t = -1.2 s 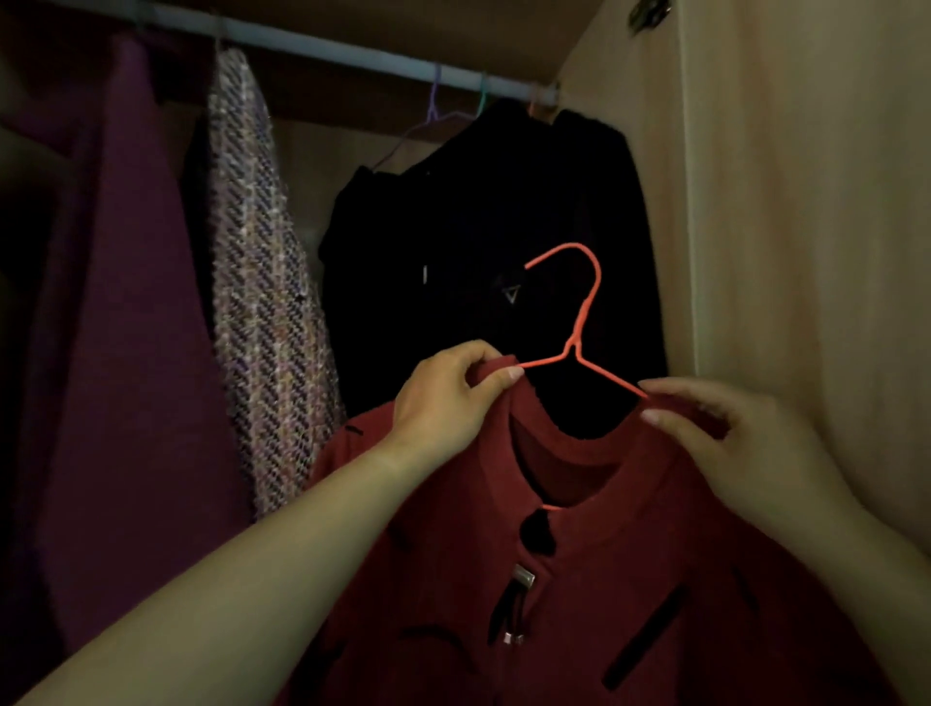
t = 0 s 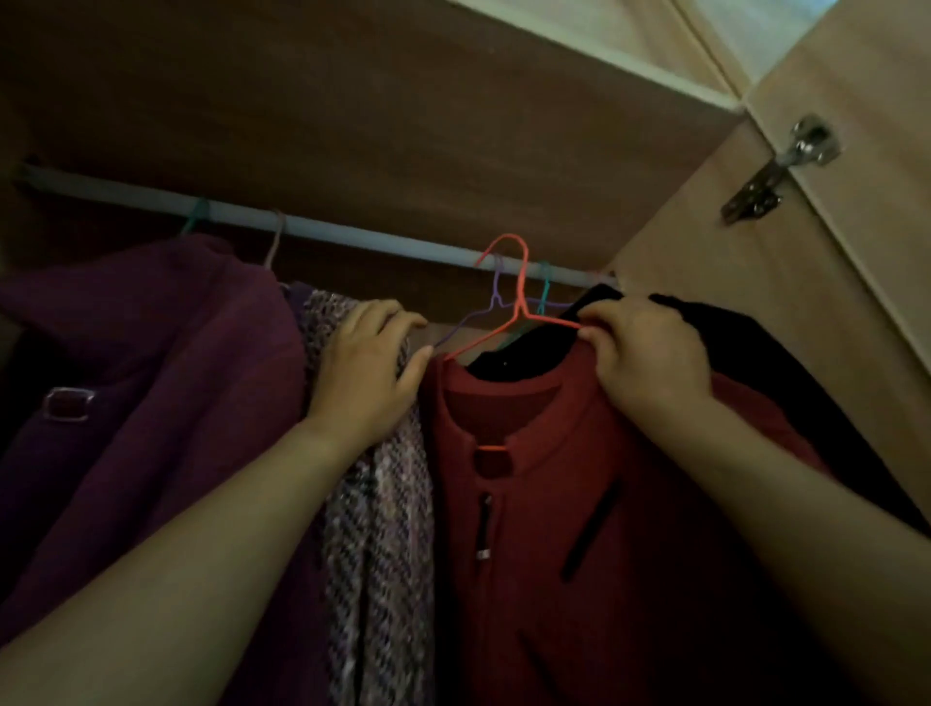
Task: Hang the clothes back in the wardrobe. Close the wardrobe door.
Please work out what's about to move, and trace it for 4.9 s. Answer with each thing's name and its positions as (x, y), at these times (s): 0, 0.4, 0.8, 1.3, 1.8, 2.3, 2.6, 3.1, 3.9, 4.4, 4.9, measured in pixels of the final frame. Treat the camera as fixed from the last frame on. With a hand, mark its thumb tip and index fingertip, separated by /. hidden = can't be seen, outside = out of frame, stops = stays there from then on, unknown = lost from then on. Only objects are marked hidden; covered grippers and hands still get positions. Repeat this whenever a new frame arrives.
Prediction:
red patterned top on an orange hanger: (582, 539) (520, 457) (500, 434) (468, 483) outside stops
left hand: (426, 348)/(416, 327) (407, 335)/(397, 334) (396, 349)/(392, 351) (374, 374)/(376, 357) (405, 539)/(382, 439) unknown
right hand: (585, 322)/(580, 306) (492, 297)/(488, 282) (485, 278)/(483, 270) (427, 317)/(441, 303) (481, 570)/(490, 499) unknown

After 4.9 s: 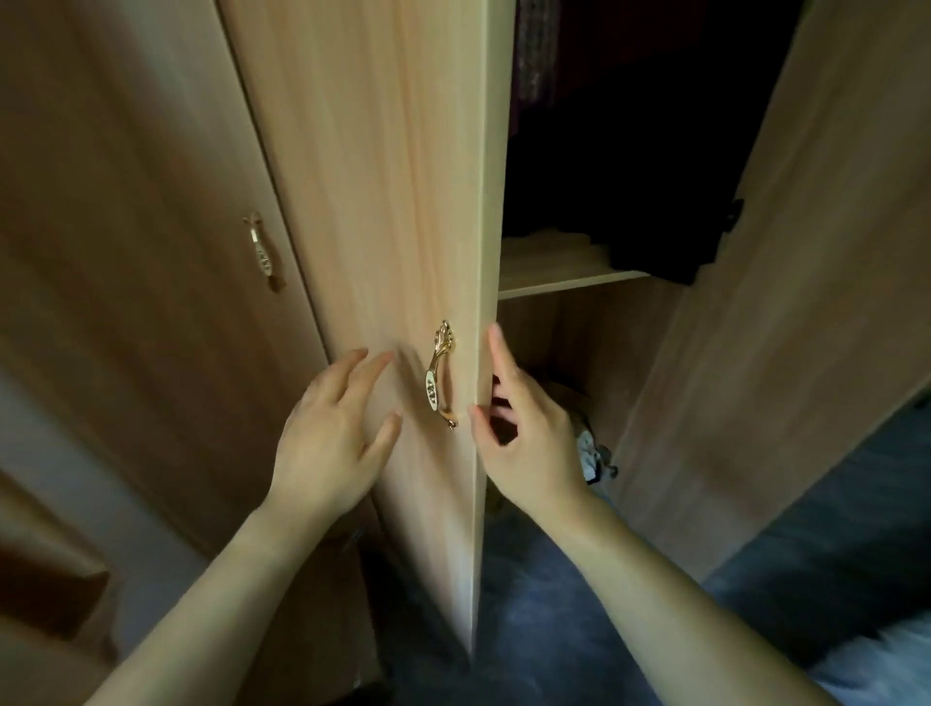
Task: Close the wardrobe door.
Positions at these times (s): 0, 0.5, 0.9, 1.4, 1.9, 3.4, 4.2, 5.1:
left wooden wardrobe door: (393, 277) (442, 185) (446, 150) (436, 145) (466, 162) stops
right wooden wardrobe door: (793, 277) (793, 277) (793, 277) (793, 277) (793, 277) (884, 231) (669, 193) (631, 166)
left hand: (398, 409)/(384, 352) (487, 266)/(482, 214) (483, 228)/(478, 188) (461, 220)/(472, 176) (513, 238)/(500, 200) (926, 350)/(860, 328) (651, 290)/(637, 282) (543, 249)/(533, 206)
right hand: (470, 403)/(505, 316) (565, 275)/(596, 221) (555, 234)/(572, 187) (537, 216)/(550, 172) (586, 239)/(585, 221) outside (690, 243)/(697, 193) (588, 216)/(603, 173)

